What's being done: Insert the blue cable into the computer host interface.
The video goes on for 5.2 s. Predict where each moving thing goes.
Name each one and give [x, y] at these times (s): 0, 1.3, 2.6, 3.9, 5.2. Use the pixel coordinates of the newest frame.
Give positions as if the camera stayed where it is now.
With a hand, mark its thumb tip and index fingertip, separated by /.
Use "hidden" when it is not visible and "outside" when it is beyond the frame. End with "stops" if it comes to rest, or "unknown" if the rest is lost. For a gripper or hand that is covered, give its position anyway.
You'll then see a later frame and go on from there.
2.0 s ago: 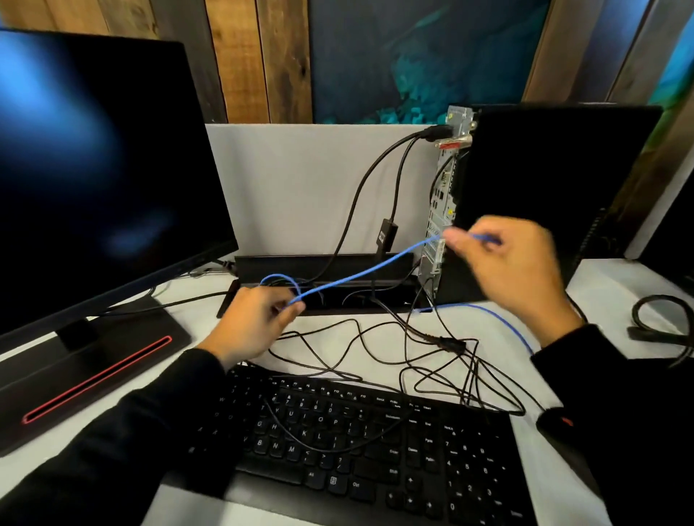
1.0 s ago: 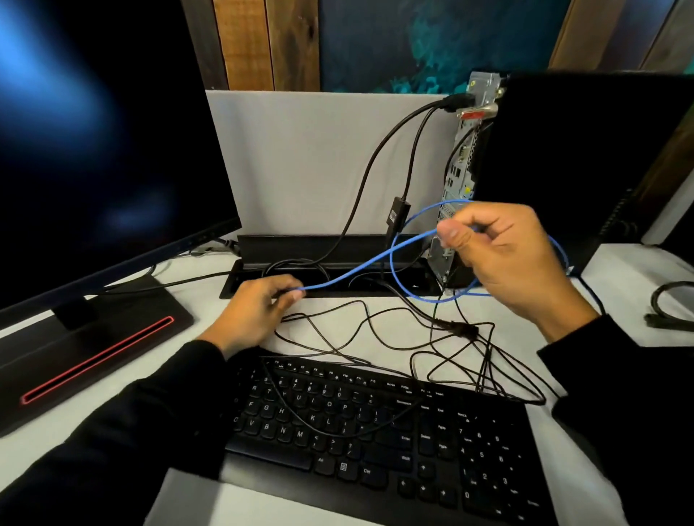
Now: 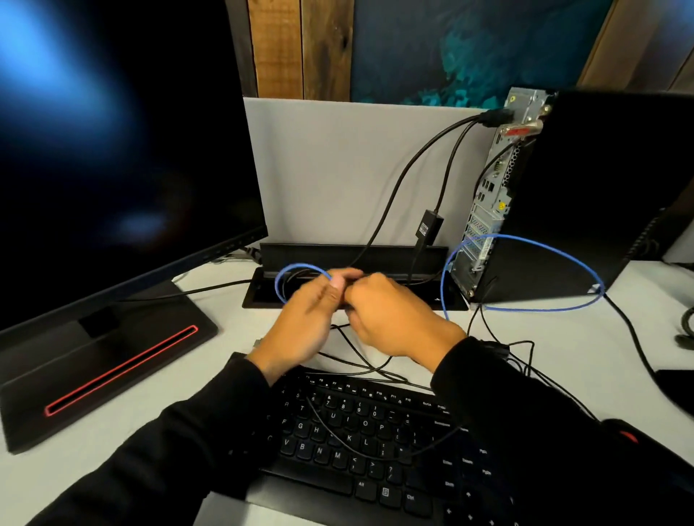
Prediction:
blue ethernet cable: [447, 264] [385, 279] [384, 278] [367, 268] [336, 245]
left hand: [338, 276]/[360, 278] [359, 333]/[374, 297] [348, 280]/[342, 290] [357, 286]/[358, 296] [287, 245]/[293, 265]
right hand: [352, 308]/[337, 302] [386, 285]/[383, 299] [366, 303]/[379, 305] [367, 309]/[371, 299] [402, 320]/[412, 331]

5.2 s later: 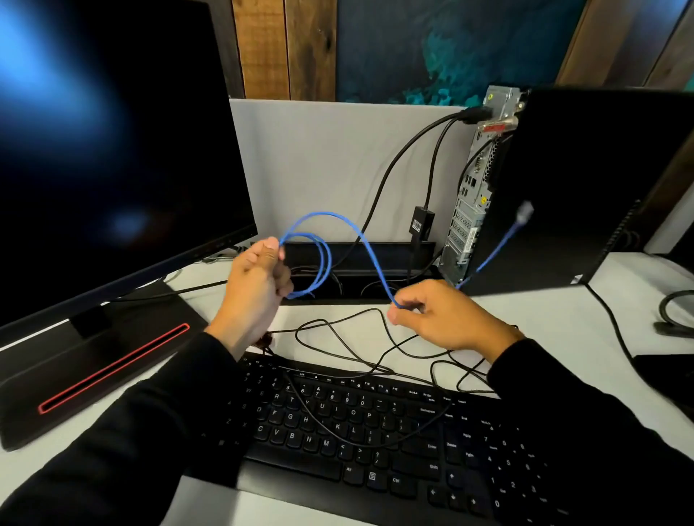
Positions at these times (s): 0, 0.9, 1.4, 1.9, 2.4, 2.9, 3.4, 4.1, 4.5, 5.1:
blue ethernet cable: [323, 241] [293, 213] [332, 224] [312, 249] [292, 239] [293, 251] [314, 264] [300, 245] [293, 269] [302, 253]
left hand: [275, 242]/[281, 261] [280, 254]/[293, 273] [315, 262]/[322, 285] [303, 260]/[301, 277] [256, 247]/[263, 256] [245, 238]/[257, 251] [276, 264]/[294, 258] [262, 259]/[247, 236] [257, 229]/[251, 257] [253, 223]/[253, 256]
right hand: [389, 312]/[399, 323] [399, 190]/[397, 241] [341, 237]/[323, 266] [334, 285]/[313, 248] [428, 231]/[431, 257] [462, 257]/[472, 278] [462, 274]/[455, 281] [477, 230]/[469, 238] [510, 249]/[504, 253] [404, 310]/[410, 310]

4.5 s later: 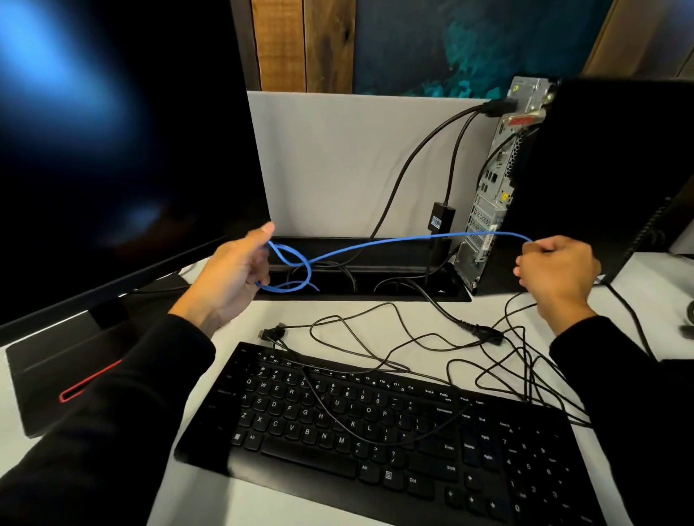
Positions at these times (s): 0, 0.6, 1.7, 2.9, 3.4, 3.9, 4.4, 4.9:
blue ethernet cable: [308, 264] [317, 248] [349, 259] [309, 215] [383, 197] [362, 227] [378, 237] [369, 223]
left hand: [274, 223]/[268, 251] [270, 216]/[270, 250] [308, 231]/[314, 258] [253, 209]/[256, 228] [351, 206]/[357, 230] [329, 232]/[339, 248] [351, 239]/[357, 254] [327, 225]/[333, 239]
right hand: [531, 246]/[524, 251] [419, 308]/[426, 307] [419, 193]/[446, 209] [600, 247]/[607, 229] [456, 228]/[436, 232] [454, 223]/[436, 225] [405, 243]/[390, 245] [403, 287]/[400, 297]

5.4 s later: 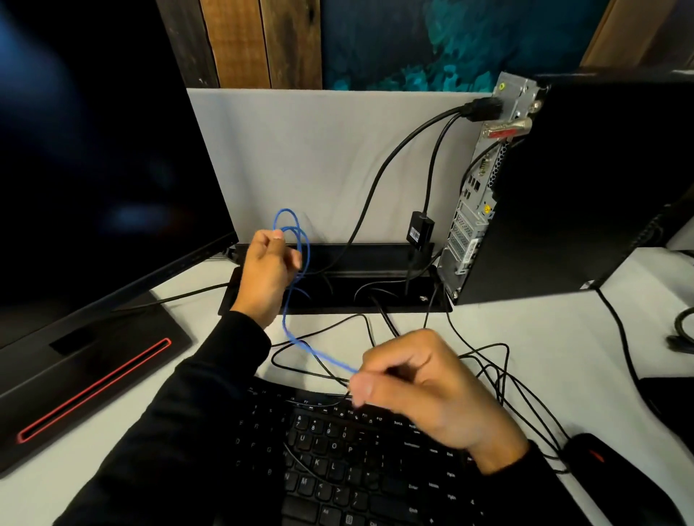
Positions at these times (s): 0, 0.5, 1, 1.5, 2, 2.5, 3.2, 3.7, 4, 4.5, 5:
blue ethernet cable: [303, 255] [313, 265] [317, 249] [317, 265] [321, 261] [324, 247] [313, 260] [323, 263] [330, 268] [354, 273] [321, 269]
left hand: [277, 233]/[283, 246] [295, 252]/[297, 270] [279, 251]/[287, 259] [274, 246]/[279, 256] [300, 254]/[320, 243] [312, 269]/[333, 248] [306, 286]/[320, 262] [314, 285]/[306, 253] [310, 280]/[320, 268] [318, 259]/[340, 261] [281, 261]/[303, 263]
right hand: [348, 381]/[350, 405] [554, 231]/[537, 266] [411, 276]/[394, 290] [375, 293]/[369, 281] [313, 322]/[292, 320] [306, 299]/[300, 288] [312, 278]/[300, 270] [337, 271]/[334, 271] [453, 183]/[446, 175] [371, 269]/[370, 260] [416, 226]/[429, 229]

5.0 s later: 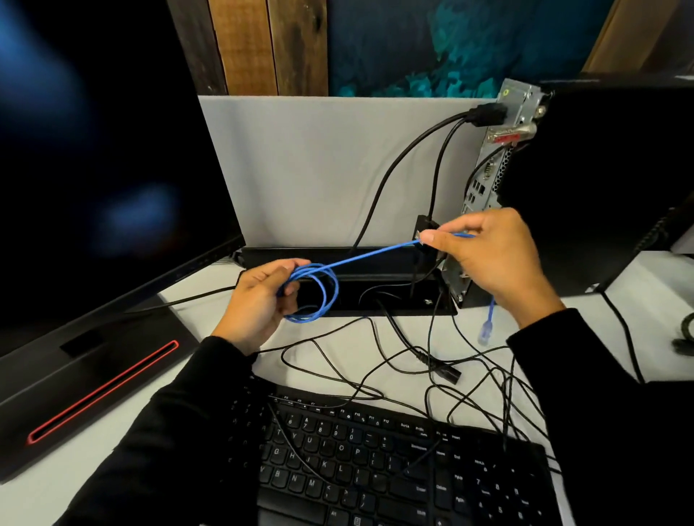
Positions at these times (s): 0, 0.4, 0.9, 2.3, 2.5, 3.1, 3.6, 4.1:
blue ethernet cable: [327, 271] [338, 258] [344, 257] [335, 237] [339, 226] [350, 213] [373, 239] [371, 237]
left hand: [288, 264]/[310, 266] [317, 262]/[323, 277] [326, 277]/[327, 283] [319, 205]/[307, 234] [323, 191]/[304, 219] [324, 183]/[317, 214] [340, 229]/[355, 249] [343, 227]/[343, 249]
right hand: [422, 229]/[435, 232] [354, 281]/[366, 259] [352, 267]/[357, 275] [395, 296]/[388, 305] [387, 288]/[389, 292] [421, 243]/[409, 270] [461, 232]/[444, 239] [381, 261]/[383, 261]

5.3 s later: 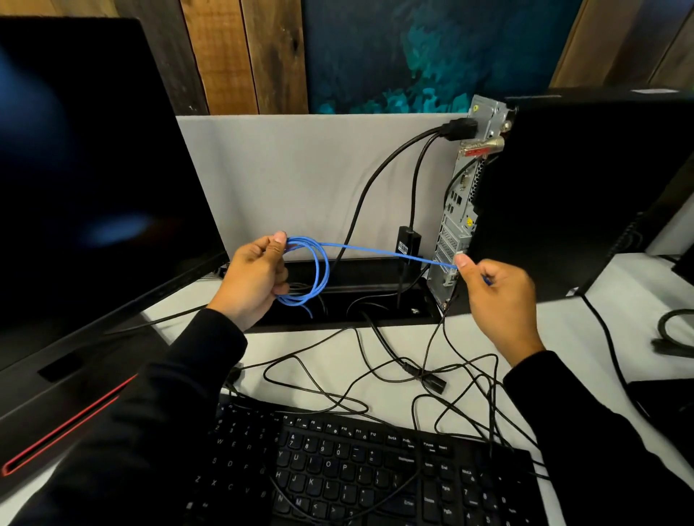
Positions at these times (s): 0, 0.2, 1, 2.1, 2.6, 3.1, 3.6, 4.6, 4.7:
blue ethernet cable: [321, 255] [324, 258] [330, 259] [286, 252] [329, 261] [348, 268] [290, 253] [375, 269] [310, 240]
left hand: [283, 234]/[291, 253] [288, 238]/[300, 264] [302, 245]/[303, 268] [230, 229]/[240, 244] [289, 242]/[284, 268] [316, 249]/[317, 276] [238, 232]/[244, 254] [365, 268]/[358, 217] [402, 259]/[397, 222]
right hand: [460, 255]/[481, 295] [433, 258]/[432, 293] [396, 241]/[383, 247] [429, 315]/[431, 330] [389, 293]/[395, 313] [344, 265]/[337, 292] [414, 273]/[401, 273] [444, 247]/[442, 246] [441, 238]/[439, 237]

